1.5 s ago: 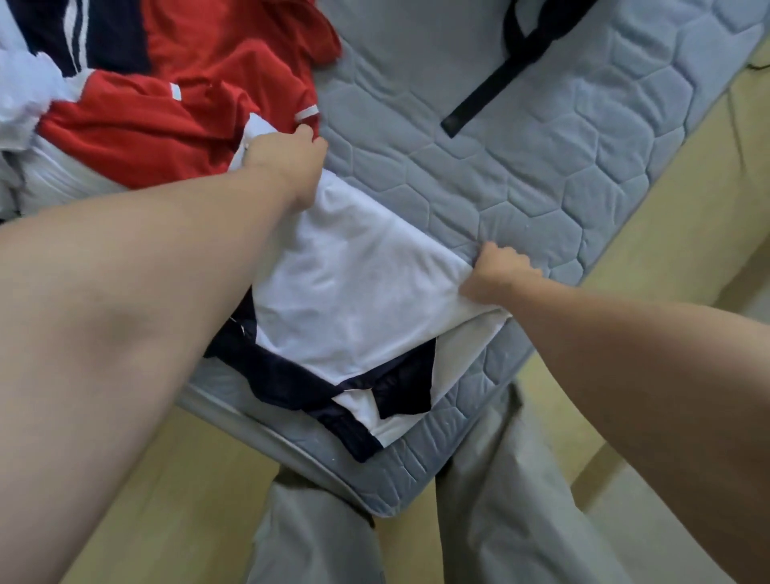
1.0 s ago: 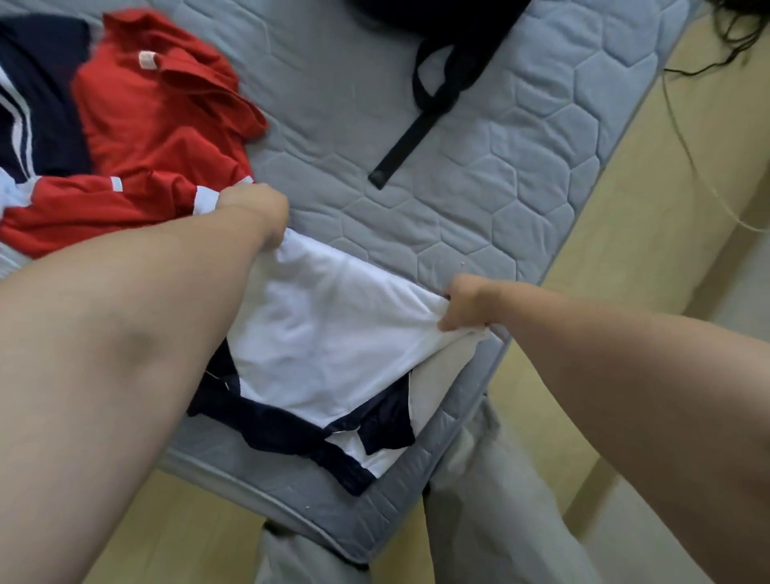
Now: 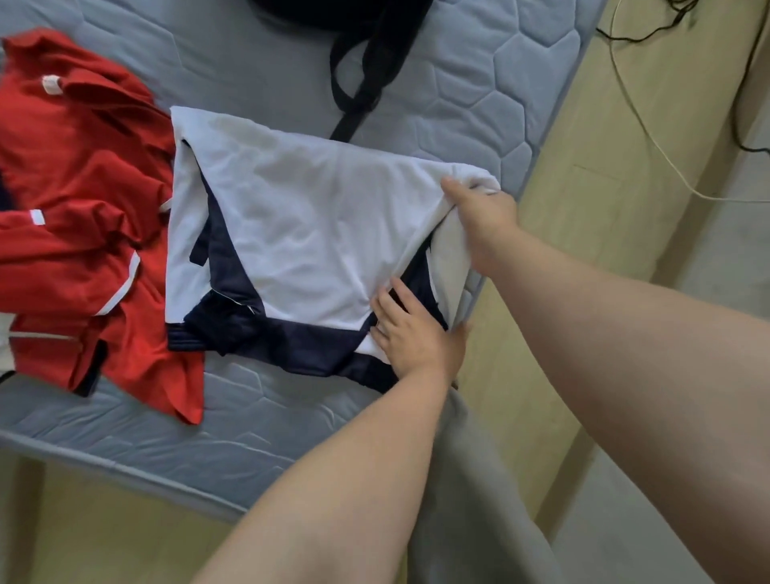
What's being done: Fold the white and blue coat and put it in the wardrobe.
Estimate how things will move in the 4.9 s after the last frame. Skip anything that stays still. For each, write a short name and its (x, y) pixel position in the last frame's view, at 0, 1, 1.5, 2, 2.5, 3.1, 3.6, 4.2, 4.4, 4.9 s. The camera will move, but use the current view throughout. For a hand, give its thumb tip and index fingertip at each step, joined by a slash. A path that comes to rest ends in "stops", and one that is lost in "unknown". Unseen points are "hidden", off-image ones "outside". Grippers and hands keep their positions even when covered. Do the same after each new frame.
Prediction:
white and navy coat: (319, 247) (355, 281) (331, 283) (346, 270) (352, 270) (351, 266) (345, 253) (331, 263) (329, 270) (331, 298)
left hand: (472, 321)/(392, 283) (355, 364)/(385, 316) (287, 324)/(294, 307) (281, 300)/(282, 291) (292, 131)/(276, 148) (271, 109)/(264, 146) (388, 236)/(336, 210) (403, 251)/(316, 228) (381, 274)/(314, 245) (325, 292)/(323, 288)
right hand: (441, 177)/(459, 195) (372, 149)/(372, 145) (262, 168)/(271, 182) (335, 172)/(326, 137) (378, 137)/(396, 159) (397, 127)/(430, 169) (374, 133)/(403, 136) (301, 196)/(337, 188) (301, 207)/(339, 193) (326, 306)/(332, 299)

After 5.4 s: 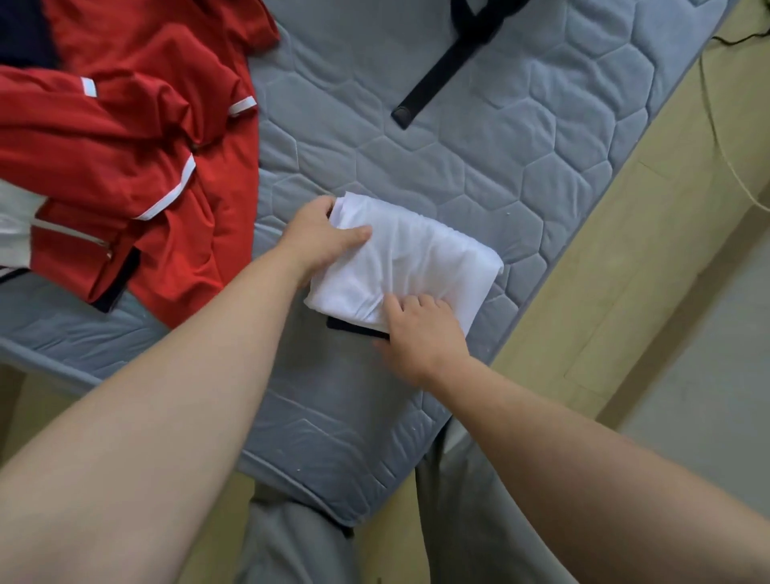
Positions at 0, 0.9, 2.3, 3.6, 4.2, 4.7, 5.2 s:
white and navy coat: (405, 267) (407, 288) hidden hidden hidden hidden hidden
left hand: (369, 229)/(351, 220) (371, 304)/(357, 292) unknown
right hand: (379, 331)/(392, 310) (450, 276)/(456, 299) unknown

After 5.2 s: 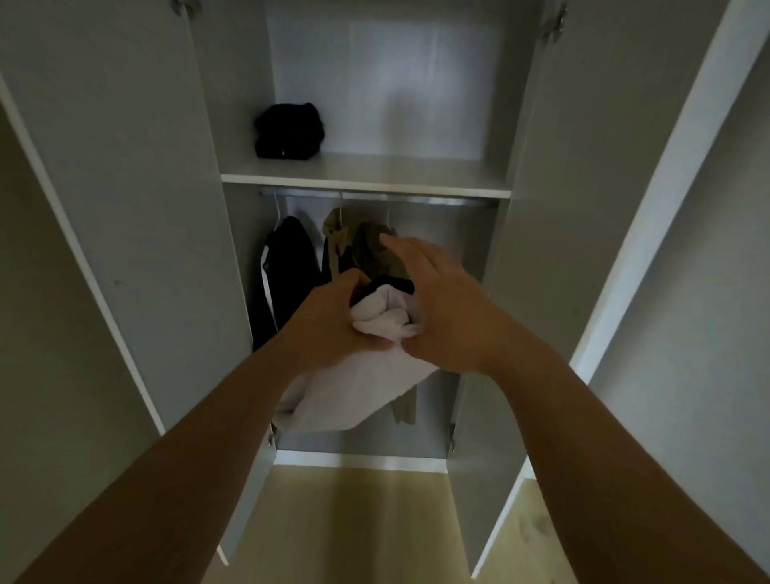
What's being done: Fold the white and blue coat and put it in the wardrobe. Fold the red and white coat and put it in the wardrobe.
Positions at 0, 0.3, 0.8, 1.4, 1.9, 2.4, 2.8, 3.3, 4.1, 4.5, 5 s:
white and navy coat: (361, 367) (359, 285) (415, 156) (429, 160) (426, 154) (430, 149) (432, 148) (427, 129) hidden hidden hidden
left hand: (394, 323)/(374, 301) (380, 272)/(366, 229) (397, 164)/(400, 138) (409, 168)/(412, 158) (417, 161)/(413, 157) (417, 157)/(425, 146) (423, 156)/(429, 148) (452, 130)/(443, 140) outside unknown
right hand: (404, 336)/(390, 240) (376, 240)/(377, 234) (440, 113)/(444, 119) (448, 170)/(450, 163) (441, 164)/(439, 153) (438, 162)/(443, 154) (443, 157)/(448, 156) (470, 130)/(467, 145) outside unknown

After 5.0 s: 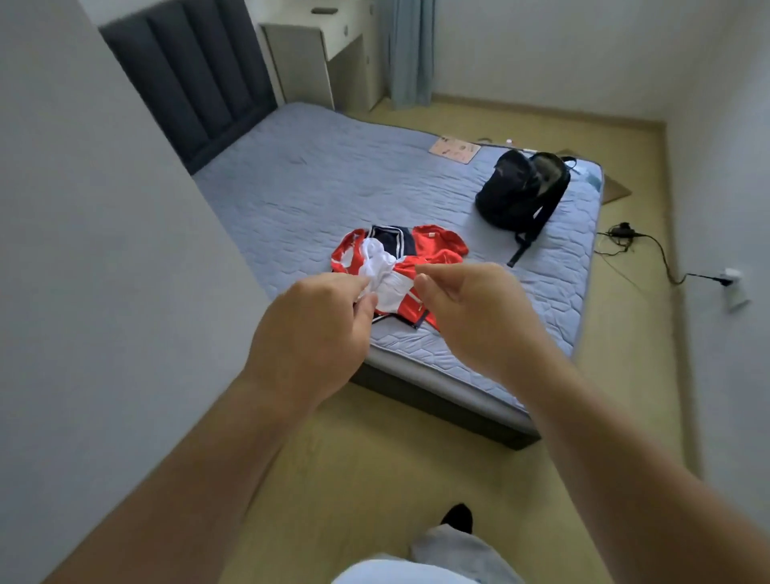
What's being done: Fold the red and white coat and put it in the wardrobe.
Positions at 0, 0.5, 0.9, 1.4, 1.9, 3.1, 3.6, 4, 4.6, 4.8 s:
red and white zip coat: (383, 275) (383, 275) (383, 275) (380, 271) (374, 249) (478, 145) (550, 143) (584, 147) (537, 122) (533, 151)
left hand: (368, 295)/(362, 296) (387, 225)/(385, 231) (365, 245)/(365, 250) (354, 280)/(345, 282) (366, 256)/(360, 262) outside outside outside outside outside
right hand: (420, 278)/(419, 288) (435, 213)/(436, 228) (399, 237)/(396, 233) (377, 275)/(379, 278) (383, 265)/(387, 266) (510, 93)/(530, 94) outside outside outside outside

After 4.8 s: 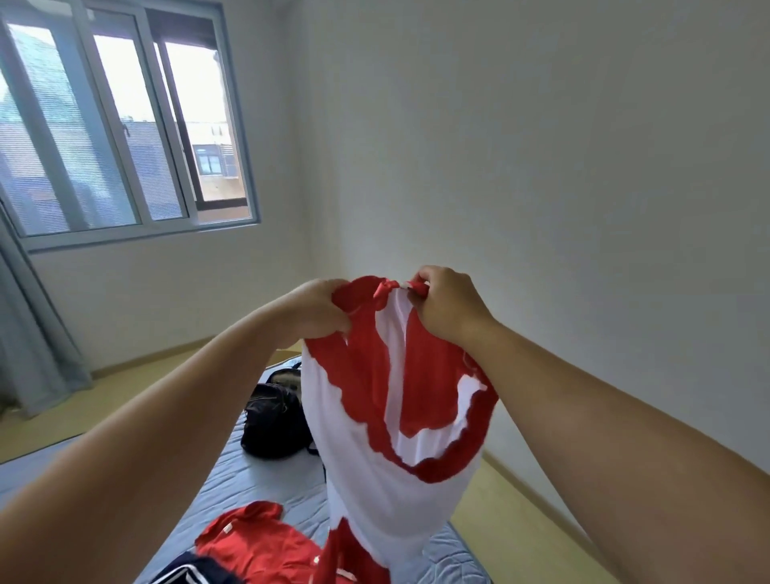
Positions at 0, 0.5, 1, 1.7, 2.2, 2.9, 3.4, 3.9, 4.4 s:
red and white zip coat: (391, 427) (425, 435) (372, 404) (363, 428) (368, 457) (366, 437) (317, 301) (317, 376) (342, 504)
left hand: (342, 334)/(359, 305) (321, 283)/(355, 282) (271, 226)/(310, 224) (233, 310)/(263, 316) (276, 380)/(261, 382) (276, 398)/(281, 398) (254, 254)/(257, 249) (258, 434)/(269, 413) outside
right hand: (413, 292)/(411, 297) (452, 320)/(448, 309) (501, 362)/(499, 360) (479, 302)/(481, 294) (459, 369)/(451, 385) (416, 367)/(433, 367) (373, 253)/(367, 254) (380, 366)/(371, 367) (418, 523)/(409, 528)

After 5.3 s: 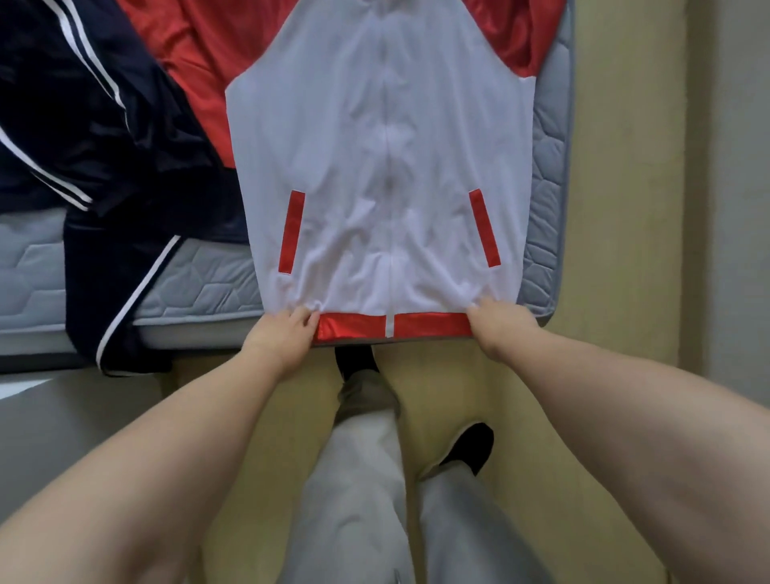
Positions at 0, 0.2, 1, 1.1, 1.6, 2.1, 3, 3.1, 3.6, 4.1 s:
red and white zip coat: (385, 163) (381, 145) (396, 90) (397, 91) outside (379, 108) (375, 139) (373, 143) (366, 144) (361, 140)
left hand: (294, 332)/(315, 302) (301, 303)/(308, 308) (499, 13)/(501, 15) (506, 21)/(508, 23) outside (385, 178)/(365, 162) (322, 298)/(303, 293) (328, 312)/(311, 305) (303, 316)/(286, 315) (284, 298)/(274, 304)
right hand: (489, 318)/(478, 311) (488, 292)/(478, 293) outside outside outside (462, 158)/(428, 169) (430, 228)/(404, 228) (425, 226)/(404, 227) (407, 214)/(383, 198) (393, 191)/(371, 172)

